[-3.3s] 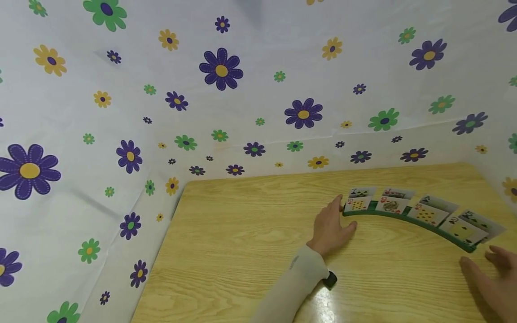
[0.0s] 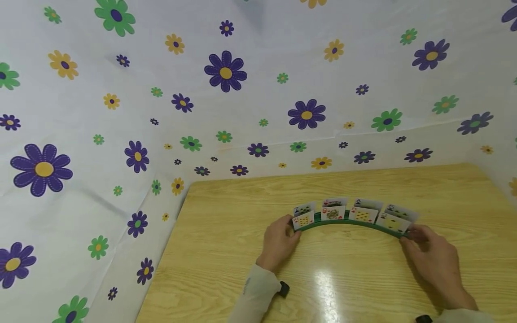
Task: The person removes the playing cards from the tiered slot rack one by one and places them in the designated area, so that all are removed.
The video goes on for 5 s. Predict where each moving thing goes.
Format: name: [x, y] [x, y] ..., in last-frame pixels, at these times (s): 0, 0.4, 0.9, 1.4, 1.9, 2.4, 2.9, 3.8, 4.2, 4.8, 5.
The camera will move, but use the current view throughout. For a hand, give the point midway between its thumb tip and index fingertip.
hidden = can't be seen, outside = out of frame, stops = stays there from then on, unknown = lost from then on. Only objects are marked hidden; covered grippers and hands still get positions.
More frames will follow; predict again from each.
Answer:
curved green card rack: [347, 220] [338, 222] stops
two of spades card: [393, 223] [384, 225] [382, 226] [381, 226] [380, 227] [363, 235] [333, 250] [321, 259] stops
eight of diamonds card: [363, 215] [354, 217] stops
queen of hearts card: [333, 214] [325, 216] stops
ten of diamonds card: [304, 220] [295, 223] stops
five of clubs card: [401, 214] [391, 215] stops
left hand: [299, 223] [292, 226] stops
right hand: [403, 230] [394, 232] [392, 234] [390, 234] [389, 234] [372, 240] [343, 254] [333, 262] stops

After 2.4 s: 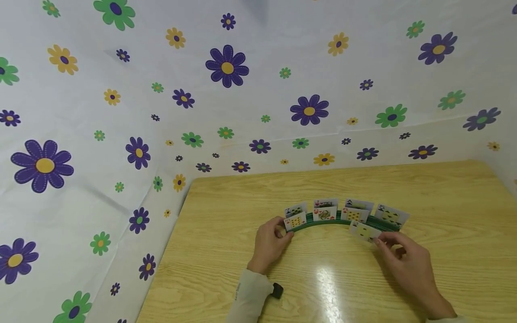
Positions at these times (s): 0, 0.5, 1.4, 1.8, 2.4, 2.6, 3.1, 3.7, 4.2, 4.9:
two of spades card: [365, 232] [336, 248] [323, 256] stops
eight of diamonds card: [354, 215] [354, 215] [354, 215] [354, 215] [354, 215] [354, 215] [354, 215] [354, 215] [354, 216] [354, 228]
right hand: [374, 238] [345, 251] [335, 259] [334, 259] [332, 261] [334, 257] [359, 220] [366, 212] [366, 215] [364, 221]

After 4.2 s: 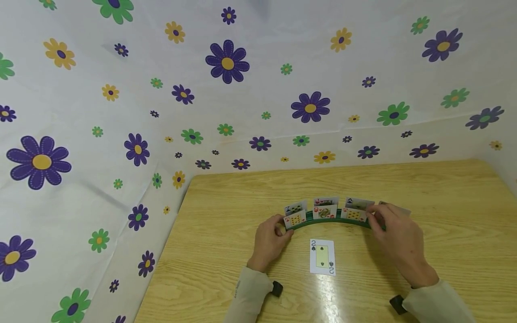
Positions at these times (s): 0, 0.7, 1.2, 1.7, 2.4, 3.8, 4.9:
eight of diamonds card: [355, 214] [354, 227] [350, 247] [348, 258] stops
right hand: [367, 214] [365, 220] [359, 233] [355, 241] [355, 242] [346, 245] [341, 225]

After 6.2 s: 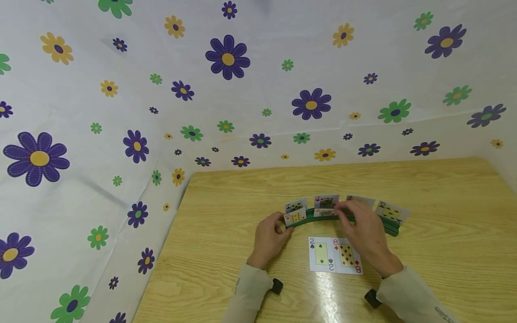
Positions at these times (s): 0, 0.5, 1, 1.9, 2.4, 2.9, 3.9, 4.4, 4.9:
queen of hearts card: [326, 212] [344, 217] [363, 231] [377, 254] [375, 256] [375, 256] [378, 257] stops
right hand: [336, 210] [354, 212] [370, 220] [382, 235] [378, 236] [378, 238] [350, 235] [329, 226] [315, 215]

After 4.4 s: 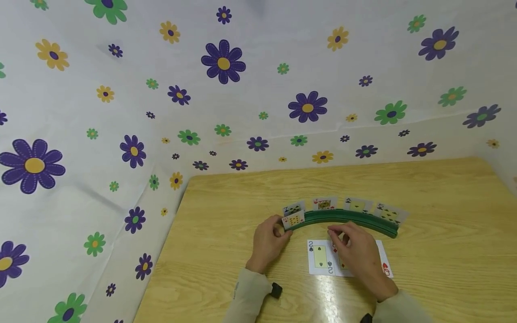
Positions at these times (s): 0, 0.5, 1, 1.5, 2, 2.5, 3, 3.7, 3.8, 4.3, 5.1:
ten of diamonds card: [293, 220] [293, 220] [293, 220] [293, 220] [293, 219] [302, 220] [325, 229] [349, 239] [352, 240] [372, 248] [396, 257]
right hand: [328, 229] [313, 217] [305, 213] [303, 213] [304, 213] [313, 214] [335, 218] [359, 226] [362, 226] [382, 232] [405, 240]

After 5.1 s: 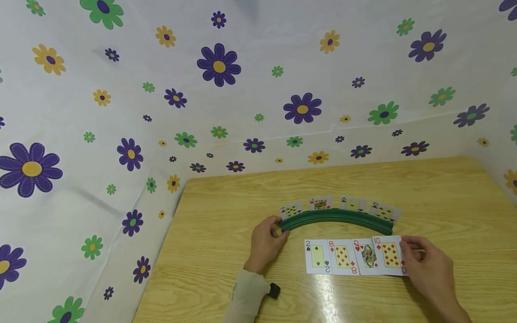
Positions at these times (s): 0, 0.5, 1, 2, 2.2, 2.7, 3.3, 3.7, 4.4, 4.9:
five of clubs card: [385, 213] [385, 213] [385, 213] [385, 213] [385, 213] [385, 213] [382, 213] [364, 226] [326, 260] [319, 280]
right hand: [400, 238] [404, 239] [406, 238] [402, 232] [399, 228] [395, 215] [394, 214] [376, 226] [338, 255] [329, 270]

